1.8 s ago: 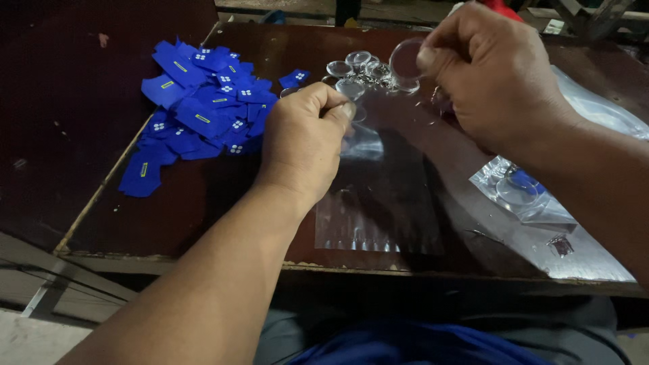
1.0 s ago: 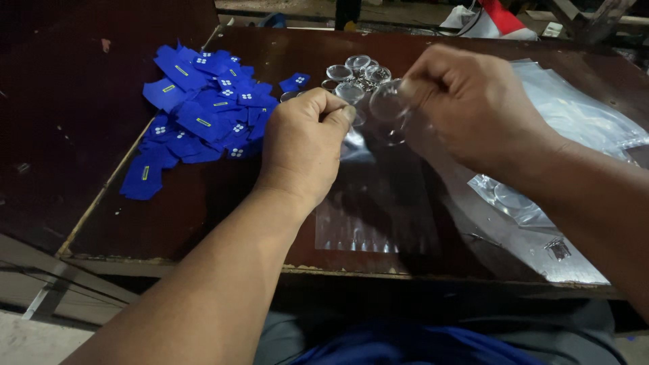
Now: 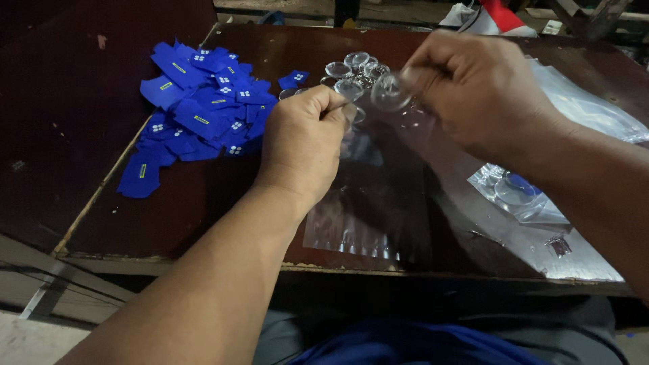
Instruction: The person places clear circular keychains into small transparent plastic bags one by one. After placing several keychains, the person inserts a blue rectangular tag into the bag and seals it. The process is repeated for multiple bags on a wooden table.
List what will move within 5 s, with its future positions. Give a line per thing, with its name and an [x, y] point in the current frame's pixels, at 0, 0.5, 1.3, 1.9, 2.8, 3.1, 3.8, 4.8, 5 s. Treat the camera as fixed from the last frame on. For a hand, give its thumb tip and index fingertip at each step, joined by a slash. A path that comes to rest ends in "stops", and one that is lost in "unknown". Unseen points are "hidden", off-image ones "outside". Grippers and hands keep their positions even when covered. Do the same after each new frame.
clear round keychain with metal ring: [391, 92] [405, 74] [402, 71] [391, 140] [428, 139] [444, 138] [436, 137] [443, 90] [452, 74]
right hand: [403, 71]/[406, 86] [420, 53]/[420, 74] [419, 52]/[421, 71] [407, 79]/[402, 89] [422, 148]/[418, 126] [449, 144]/[424, 125] [429, 137]/[438, 130] [449, 99]/[444, 93] [459, 88]/[484, 66]

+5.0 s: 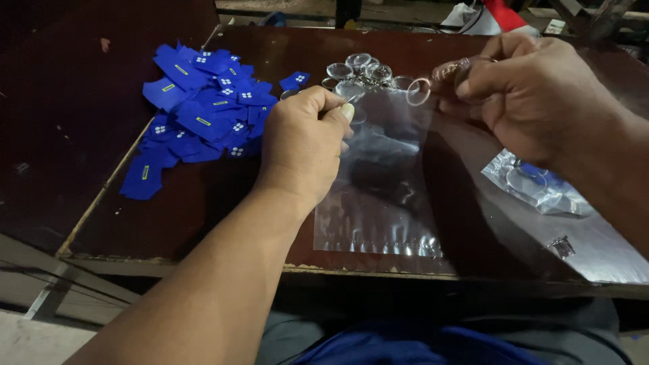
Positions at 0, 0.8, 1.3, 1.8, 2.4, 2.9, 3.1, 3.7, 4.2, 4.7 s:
clear round keychain with metal ring: [451, 74] [481, 30] [431, 59] [405, 65] [400, 79] [393, 96] [399, 80] [400, 99] [397, 108] [391, 122]
left hand: [345, 109]/[350, 124] [347, 109]/[350, 124] [348, 111]/[352, 124] [352, 112]/[357, 125] [353, 112]/[351, 128] [357, 113]/[357, 123] [360, 112]/[358, 122] [358, 112]/[356, 124] [351, 113]/[353, 127] [352, 111]/[355, 125]
right hand: [458, 88]/[483, 66] [464, 46]/[464, 40] [427, 64]/[432, 73] [410, 62]/[413, 70] [402, 73]/[409, 90] [394, 91]/[403, 96] [403, 71]/[406, 83] [404, 93]/[407, 102] [402, 100]/[404, 108] [394, 114]/[395, 120]

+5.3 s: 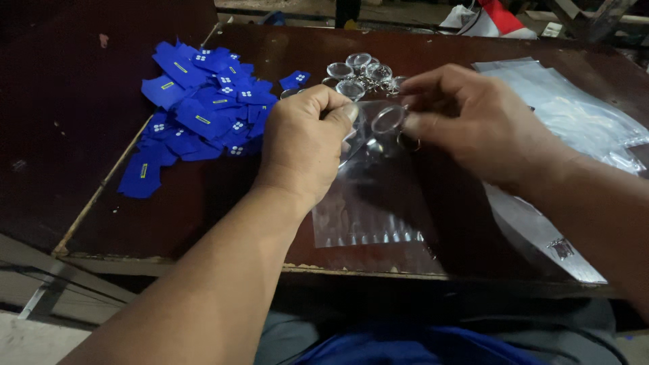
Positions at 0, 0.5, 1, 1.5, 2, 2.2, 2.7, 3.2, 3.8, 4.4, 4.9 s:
transparent plastic bag: [369, 174] [371, 170] [366, 167] [373, 168] [374, 163] [376, 160] [385, 162] [387, 116] [400, 157] [376, 162] [363, 171]
clear round keychain with metal ring: [389, 120] [399, 116] [396, 101] [384, 105] [382, 115] [382, 117] [385, 161] [379, 164] [379, 190] [377, 192] [371, 188]
left hand: [352, 109]/[356, 124] [350, 108]/[353, 120] [355, 118]/[349, 109] [349, 129]/[359, 116] [360, 120]/[365, 114] [353, 116]/[354, 111] [352, 120]/[361, 117] [362, 120]/[360, 116] [359, 109]/[347, 80] [321, 121]/[337, 109] [330, 123]/[332, 117]
right hand: [407, 126]/[400, 95] [404, 110]/[406, 115] [400, 102]/[390, 82] [405, 100]/[381, 76] [417, 60]/[410, 32] [422, 98]/[418, 78] [428, 105]/[423, 114] [418, 109]/[415, 107] [426, 106]/[427, 117] [411, 112]/[397, 106] [384, 127]/[389, 117]

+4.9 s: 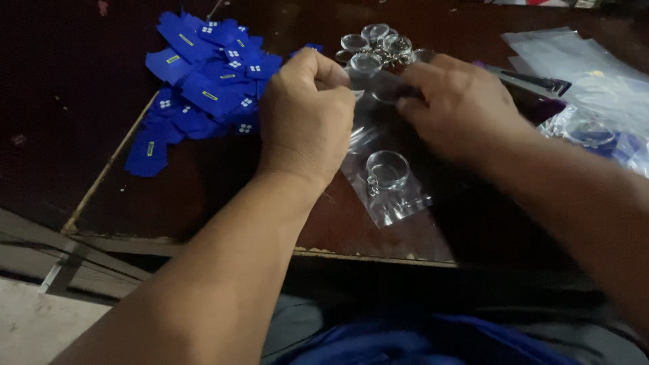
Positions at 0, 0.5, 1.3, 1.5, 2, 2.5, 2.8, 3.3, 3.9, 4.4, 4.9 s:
transparent plastic bag: [377, 150] [386, 153] [396, 136] [400, 139] [411, 157] [405, 144] [398, 138] [399, 136] [403, 132] [403, 135] [402, 139]
clear round keychain with metal ring: [386, 169] [387, 170] [403, 166] [404, 165] [395, 183] [394, 173] [391, 165] [389, 160] [389, 161] stops
clear plastic cover disc: [386, 89] [412, 82] [463, 67] [463, 66] [411, 62] [490, 53] [469, 17] [447, 23] [429, 30] [433, 40] [430, 43]
left hand: [343, 98]/[345, 91] [339, 102]/[363, 102] [358, 99]/[372, 74] [365, 91]/[375, 92] [367, 90]/[376, 94] [365, 102]/[369, 84] [366, 95]/[374, 79] [364, 94]/[375, 73] [365, 70]/[362, 92] [373, 71]/[369, 97] [374, 78]/[375, 98]
right hand: [401, 103]/[407, 92] [408, 108]/[413, 90] [470, 59]/[468, 76] [465, 64]/[465, 68] [415, 59]/[415, 62] [498, 46]/[489, 58] [478, 15]/[478, 21] [454, 22]/[454, 22] [430, 36]/[436, 36] [433, 43]/[437, 40] [434, 48]/[432, 42]

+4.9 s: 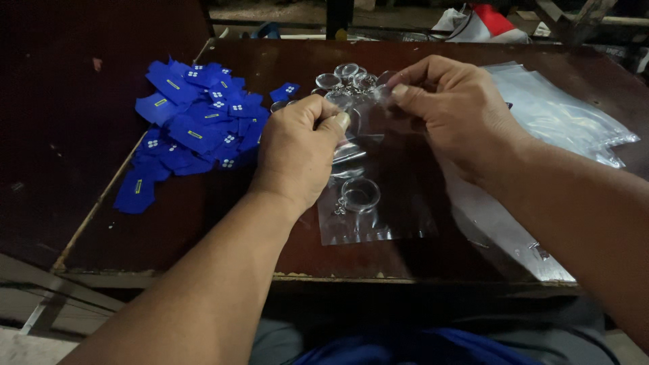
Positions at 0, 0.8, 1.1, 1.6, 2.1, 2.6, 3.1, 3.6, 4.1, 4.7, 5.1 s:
transparent plastic bag: [371, 170] [369, 174] [369, 173] [363, 184] [371, 172] [381, 165] [380, 166] [377, 166] [375, 164] [364, 154] [351, 158]
clear round keychain with metal ring: [359, 195] [361, 196] [354, 195] [359, 194] [363, 184] [372, 176] [372, 186] [368, 186] [363, 187] [359, 178] [350, 175]
clear plastic cover disc: [387, 88] [393, 73] [400, 77] [414, 96] [413, 91] [424, 84] [401, 77] [397, 89] [391, 97] [375, 131] [381, 128]
left hand: [343, 118]/[345, 136] [345, 117]/[344, 135] [339, 115]/[344, 122] [359, 113]/[365, 113] [359, 109]/[369, 106] [365, 100]/[372, 99] [354, 111]/[361, 108] [351, 111]/[355, 110] [345, 114]/[350, 113] [334, 95]/[336, 97] [326, 95]/[331, 93]
right hand: [392, 93]/[389, 88] [401, 80]/[393, 79] [409, 78]/[405, 79] [420, 96]/[412, 96] [421, 89]/[418, 93] [429, 84]/[423, 89] [407, 82]/[401, 80] [402, 92]/[394, 91] [400, 99]/[395, 101] [404, 113]/[388, 98] [391, 132]/[372, 120]

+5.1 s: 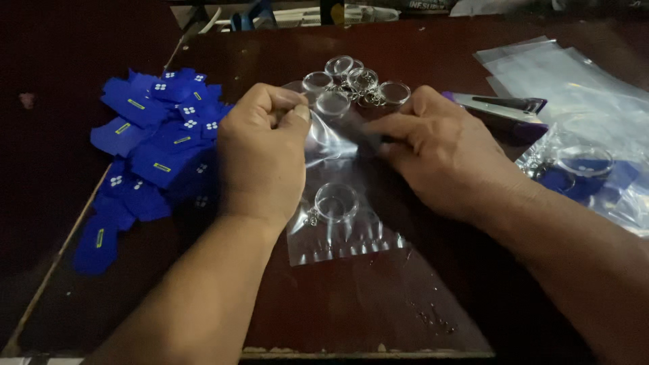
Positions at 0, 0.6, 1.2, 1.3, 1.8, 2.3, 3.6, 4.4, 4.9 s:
transparent plastic bag: [337, 182] [344, 181] [362, 176] [368, 171] [377, 178] [373, 177] [352, 156] [355, 168] [353, 171]
clear round keychain with metal ring: [336, 203] [336, 200] [348, 206] [357, 204] [367, 202] [370, 202] [363, 196] [362, 200] [356, 204]
clear plastic cover disc: [371, 142] [390, 144] [378, 102] [383, 97] [387, 94] [379, 98] hidden hidden hidden
left hand: [301, 110]/[307, 108] [311, 120]/[310, 112] [327, 120]/[327, 120] [331, 113]/[330, 128] [332, 146]/[337, 156] [324, 133]/[325, 151] [309, 113]/[310, 123] [317, 146]/[325, 130] [308, 139]/[318, 133]
right hand: [382, 147]/[360, 131] [393, 147]/[400, 128] [381, 96]/[388, 98] [384, 91]/[392, 95] [387, 85]/[391, 91] [380, 97]/[381, 91] [398, 187]/[402, 165] [400, 189]/[406, 190] [379, 214]/[392, 207]

